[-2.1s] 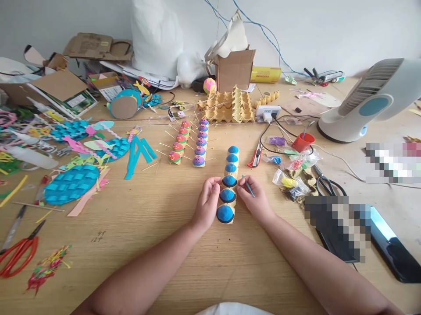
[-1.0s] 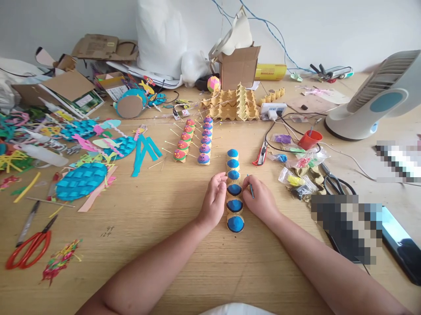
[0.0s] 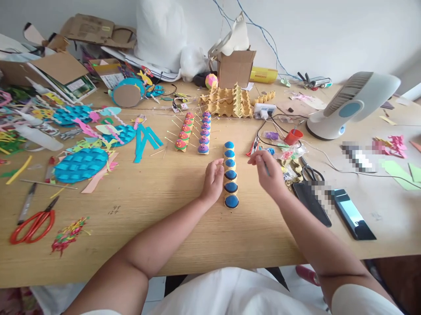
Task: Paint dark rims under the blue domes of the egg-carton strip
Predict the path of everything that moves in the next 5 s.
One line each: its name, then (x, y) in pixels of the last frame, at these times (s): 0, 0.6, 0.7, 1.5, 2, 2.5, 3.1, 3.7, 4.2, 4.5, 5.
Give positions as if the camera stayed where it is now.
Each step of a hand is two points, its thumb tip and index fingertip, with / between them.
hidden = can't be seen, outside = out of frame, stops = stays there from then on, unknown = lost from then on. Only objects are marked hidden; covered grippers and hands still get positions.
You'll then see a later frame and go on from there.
thin blue sculpting tool: (266, 167) (265, 168) (265, 168) (263, 168) (249, 183) (248, 183) (252, 179) (250, 181) (248, 184) (248, 185) (253, 181)
small clear bag of black clay: (288, 178) (288, 178) (288, 178) (246, 161) (243, 166) (242, 168) (243, 170) (243, 169) (241, 170) (242, 171) (238, 172)
left hand: (221, 165)/(223, 162) (222, 165)/(223, 162) (222, 165)/(223, 162) (231, 171)/(231, 169) (236, 177)/(237, 174) (233, 174)/(235, 174) (236, 178)/(237, 176) (234, 177)/(234, 177) (234, 176)/(234, 177) (236, 178)/(235, 180) (232, 173)/(231, 176)
right hand: (258, 156)/(251, 160) (290, 169)/(292, 170) (289, 169)/(292, 171) (254, 158)/(255, 166) (238, 175)/(238, 178) (234, 177)/(237, 179) (239, 174)/(242, 179) (236, 178)/(238, 181) (238, 179)/(237, 181) (238, 181)/(238, 184) (237, 181)/(240, 176)

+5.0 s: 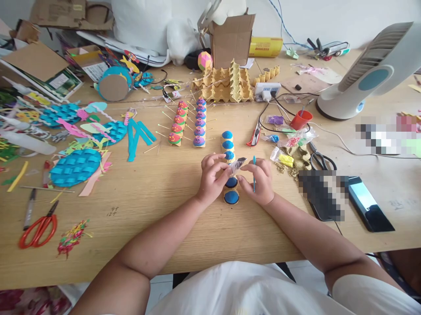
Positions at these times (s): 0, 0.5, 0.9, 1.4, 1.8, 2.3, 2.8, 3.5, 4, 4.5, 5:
thin blue sculpting tool: (254, 174) (247, 168) (255, 160) (255, 158) (249, 161) (246, 164) (250, 162) (247, 164) (246, 168) (246, 168) (249, 168)
small clear bag of black clay: (237, 165) (237, 168) (245, 164) (246, 156) (238, 164) (231, 162) (237, 161) (236, 166) stops
left hand: (230, 167)/(230, 170) (228, 168)/(228, 172) (215, 159)/(223, 169) (213, 159)/(215, 158) (230, 167)/(227, 163) (222, 162)/(221, 160) (223, 162)/(225, 159) (233, 168)/(233, 161) (233, 169)/(232, 162) (231, 168)/(231, 165) (228, 164)/(226, 165)
right hand: (236, 175)/(239, 169) (228, 183)/(231, 159) (235, 172)/(239, 158) (237, 164)/(243, 150) (232, 171)/(236, 154) (229, 176)/(235, 157) (239, 166)/(239, 156) (238, 169)/(234, 159) (235, 170)/(233, 162) (235, 172)/(232, 163) (238, 170)/(239, 168)

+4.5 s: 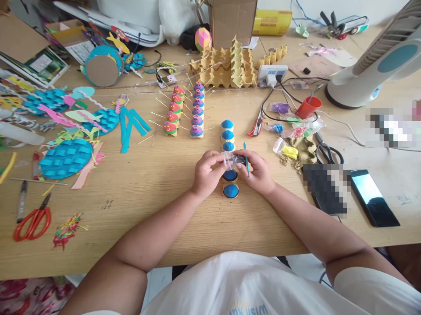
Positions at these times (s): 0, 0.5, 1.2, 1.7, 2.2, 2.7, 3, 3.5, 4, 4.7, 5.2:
thin blue sculpting tool: (247, 160) (251, 161) (253, 157) (247, 149) (247, 154) (247, 153) (246, 155) (251, 152) (246, 151) (249, 150) (245, 148)
small clear bag of black clay: (235, 160) (237, 161) (237, 155) (242, 160) (242, 163) (242, 164) (242, 164) (245, 160) (243, 161) (242, 162) (272, 144)
small piece of black clay: hidden hidden (214, 147) (220, 149) (224, 153) (224, 154) (221, 157) (222, 151) (221, 149) stops
left hand: (231, 160)/(230, 157) (227, 156)/(226, 157) (229, 159)/(217, 146) (233, 164)/(223, 147) (236, 166)/(227, 150) (235, 165)/(226, 151) (236, 166)/(223, 156) (235, 164)/(223, 149) (234, 164)/(223, 148) (233, 162)/(222, 148) (213, 150)/(220, 146)
right hand: (235, 164)/(232, 155) (239, 163)/(239, 160) (239, 162)/(241, 157) (236, 163)/(236, 159) (236, 163)/(237, 164) (237, 162)/(238, 165) (236, 163)/(237, 166) (242, 157)/(243, 160) (235, 161)/(237, 164) (241, 157)/(242, 162) (263, 136)/(263, 138)

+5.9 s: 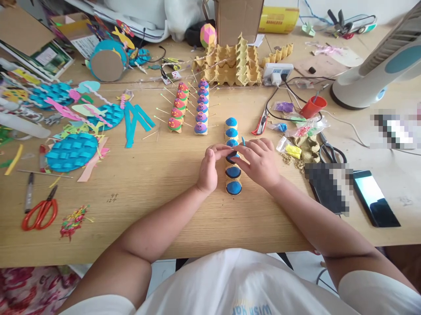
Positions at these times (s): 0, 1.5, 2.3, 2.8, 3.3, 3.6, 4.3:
thin blue sculpting tool: (244, 143) (252, 147) (258, 139) (257, 141) (254, 148) stops
left hand: (207, 149)/(233, 152) (224, 149)/(233, 148) (200, 136)/(226, 139) (228, 149)/(223, 154) (236, 156)/(236, 151) (235, 154)/(233, 152) (230, 151)/(234, 154)
right hand: (233, 157)/(232, 148) (237, 154)/(236, 152) (241, 148)/(240, 148) (240, 150)/(240, 150) (236, 157)/(236, 154) (236, 157)/(235, 152) (238, 156)/(233, 152)

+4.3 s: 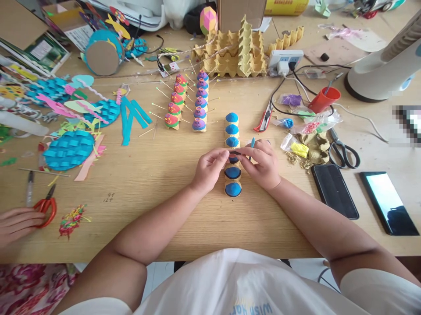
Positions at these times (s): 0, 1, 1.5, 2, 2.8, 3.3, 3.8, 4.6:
right hand: (237, 155)/(232, 151) (236, 156)/(236, 155) (236, 157)/(239, 161) (237, 155)/(235, 155) (234, 157)/(230, 154) stops

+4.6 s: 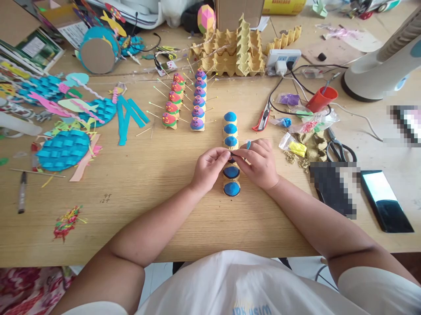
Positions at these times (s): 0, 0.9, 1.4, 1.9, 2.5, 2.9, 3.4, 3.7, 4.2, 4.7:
left hand: (231, 151)/(231, 154) (230, 150)/(228, 162) (231, 150)/(228, 153) (229, 150)/(228, 152) (234, 157)/(237, 152) (234, 157)/(235, 153) (231, 154)/(234, 155) (223, 147)/(233, 154) (230, 153)/(234, 153) (231, 153)/(232, 159)
right hand: (233, 155)/(229, 153) (231, 159)/(230, 156) (230, 158)/(232, 158) (230, 160)/(230, 158) (233, 154)/(239, 156) (234, 155)/(242, 157) (231, 160)/(227, 154) (233, 155)/(231, 153) (232, 159)/(226, 153) (230, 161)/(226, 156)

